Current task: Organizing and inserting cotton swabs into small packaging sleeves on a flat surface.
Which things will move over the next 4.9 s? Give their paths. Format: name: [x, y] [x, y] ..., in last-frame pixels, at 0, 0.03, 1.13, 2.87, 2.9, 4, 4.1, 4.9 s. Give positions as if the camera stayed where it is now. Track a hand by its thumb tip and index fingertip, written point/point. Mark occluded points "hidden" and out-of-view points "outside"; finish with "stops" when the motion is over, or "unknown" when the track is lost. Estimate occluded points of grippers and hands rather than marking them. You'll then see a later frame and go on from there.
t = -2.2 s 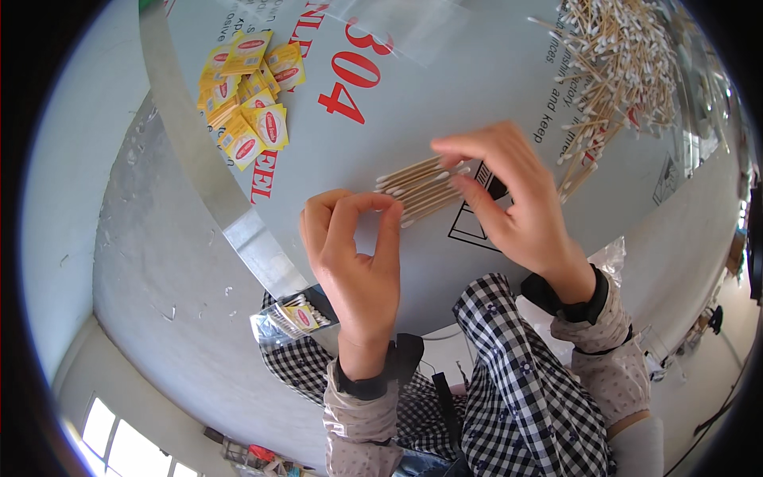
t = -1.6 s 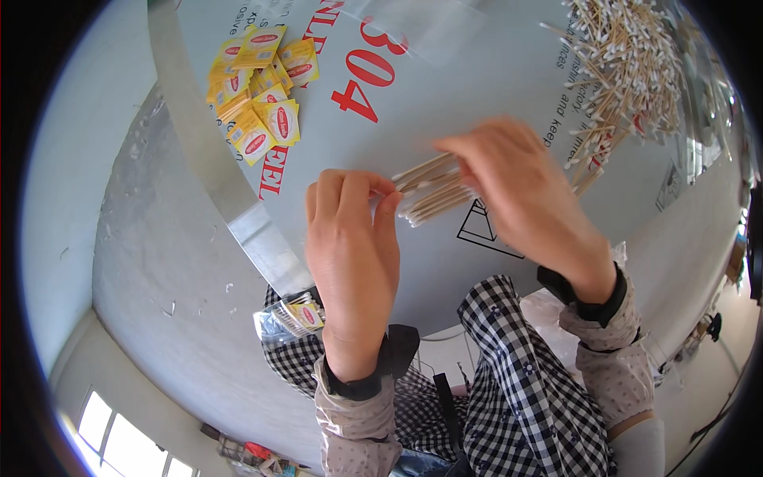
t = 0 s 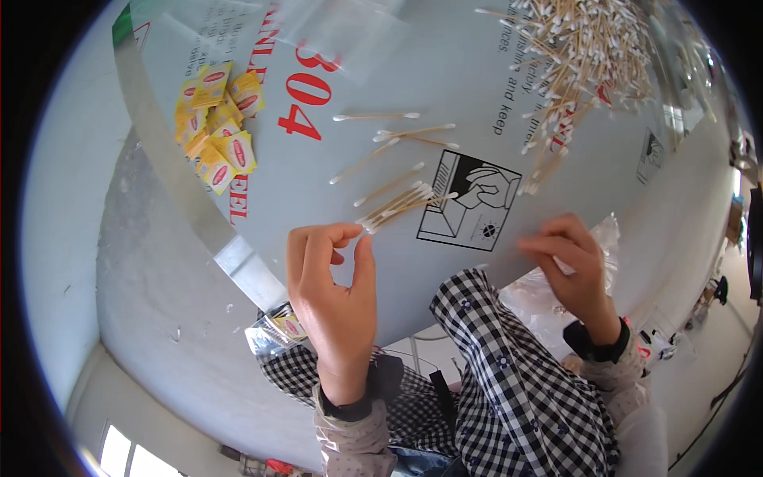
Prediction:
bunch of wooden cotton swabs: [397, 206] [403, 204] [403, 182] [383, 194] stops
second bunch of wooden cotton swabs: hidden hidden hidden hidden hidden [547, 159] [544, 157] [486, 184]
left hand: [364, 242]/[356, 228] [369, 238]/[361, 224] [431, 240]/[428, 226] [301, 221]/[294, 177] [271, 236]/[270, 184] [363, 282]/[338, 249] [379, 276]/[364, 250] [451, 254]/[451, 237]
right hand: [534, 250]/[528, 241] [550, 253]/[546, 244] [501, 242]/[482, 221] [450, 131]/[424, 103] [466, 117]/[430, 84] [588, 165]/[573, 136] [585, 159]/[564, 130] [476, 245]/[461, 224]

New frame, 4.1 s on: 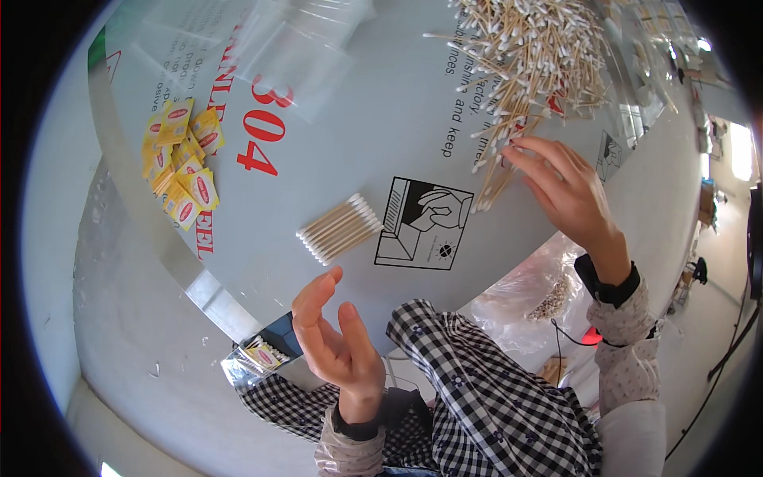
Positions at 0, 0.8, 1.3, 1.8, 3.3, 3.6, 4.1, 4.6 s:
second bunch of wooden cotton swabs: [496, 176] [440, 208] [428, 223] [420, 240] [403, 248] [402, 264] stops
left hand: [343, 303]/[327, 280] [411, 277]/[409, 261] [408, 265]/[408, 257] [396, 274]/[397, 266] [461, 275]/[407, 237] [383, 310]/[365, 299] [360, 297]/[353, 293] [357, 308]/[348, 309]
right hand: [537, 173]/[514, 149] [434, 266]/[417, 248] [534, 166]/[527, 150] [462, 208]/[450, 205] [456, 240]/[446, 230] [452, 283]/[444, 277] [435, 272]/[434, 268] [439, 272]/[448, 275]

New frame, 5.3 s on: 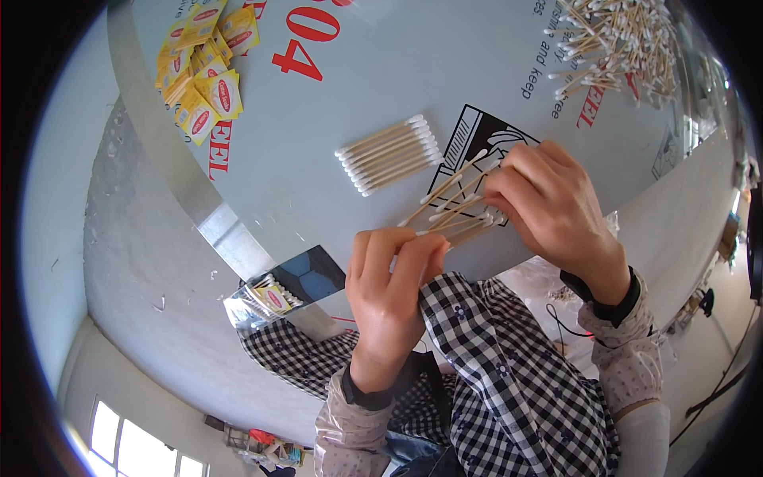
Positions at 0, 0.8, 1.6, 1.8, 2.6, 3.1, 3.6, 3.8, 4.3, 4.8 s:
second bunch of wooden cotton swabs: [453, 210] [460, 209] [465, 206] [463, 206] [449, 219] [449, 213] [445, 209] [440, 200] [429, 197] [418, 198]
left hand: [430, 257]/[433, 242] [423, 248]/[417, 239] [420, 230]/[413, 220] [422, 210]/[420, 198] [408, 263]/[364, 238] [423, 279]/[368, 203] [512, 240]/[450, 181] [513, 225]/[440, 165] [485, 214]/[410, 162] [373, 225]/[279, 155]
right hand: [501, 197]/[505, 194] [556, 155]/[558, 148] [543, 161]/[549, 156] [564, 132]/[568, 127] [466, 186]/[466, 174] [522, 232]/[491, 144] [550, 224]/[525, 160] [541, 226]/[526, 166] [532, 216]/[512, 147] [525, 151]/[486, 76]

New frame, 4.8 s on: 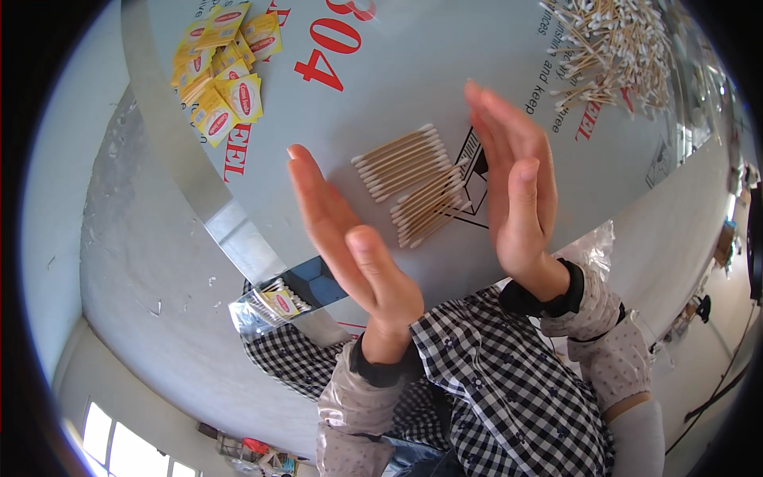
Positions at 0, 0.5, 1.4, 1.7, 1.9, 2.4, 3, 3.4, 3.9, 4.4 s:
bunch of wooden cotton swabs: [401, 162] [401, 162] [399, 163] [407, 146] [398, 160] [395, 153] [400, 148] [395, 149] [389, 157] [383, 163]
left hand: [389, 230]/[293, 162] [438, 229]/[305, 178] [499, 218]/[415, 147] [505, 191]/[393, 113] [321, 245]/[251, 170] [328, 241]/[286, 142] [278, 197]/[255, 123] unknown
right hand: [528, 163]/[491, 93] [554, 174]/[510, 90] [566, 181]/[529, 110] [565, 169]/[525, 97] [555, 139]/[499, 68] [533, 144]/[466, 68] [519, 100]/[438, 32] [505, 113]/[403, 49] [407, 109]/[399, 88] [365, 129]/[366, 115]

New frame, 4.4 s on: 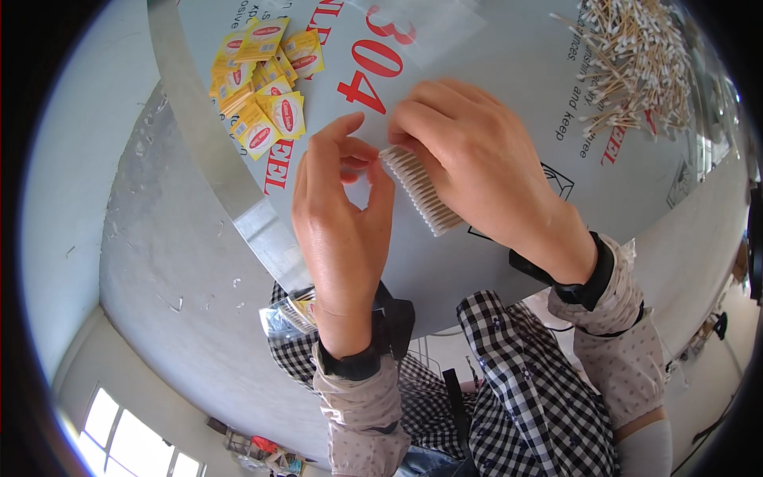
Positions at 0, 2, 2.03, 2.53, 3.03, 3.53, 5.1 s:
bunch of wooden cotton swabs: [427, 182] [431, 187] [431, 187] [431, 187] [431, 187] [431, 187] [451, 175]
left hand: [371, 165]/[360, 124] [204, 257]/[175, 240] [201, 261]/[172, 246] [273, 270]/[251, 249] [377, 224]/[365, 184] [377, 197]/[371, 166] [508, 224]/[416, 157]
right hand: [410, 148]/[411, 135] [424, 130]/[418, 123] [427, 125]/[419, 119] [432, 119]/[418, 115] [432, 119]/[428, 112] [416, 113]/[414, 104] [521, 203]/[508, 199]

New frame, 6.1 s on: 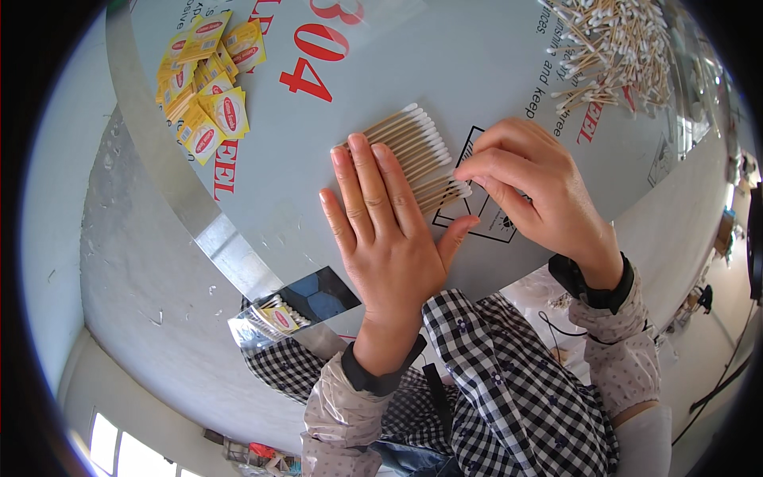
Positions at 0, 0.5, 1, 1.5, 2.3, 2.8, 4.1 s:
bunch of wooden cotton swabs: [408, 165] [408, 163] [409, 165] [419, 176] [420, 177] [423, 185] [406, 198]
small bundle of cotton swabs: hidden hidden [392, 130] [392, 130] [388, 131] [423, 82] [444, 79]
right hand: [480, 174]/[469, 170] [477, 163]/[466, 159] [472, 154]/[456, 149] [469, 145]/[450, 139] [444, 122]/[426, 107] [464, 76]/[464, 70] [419, 170]/[394, 146]

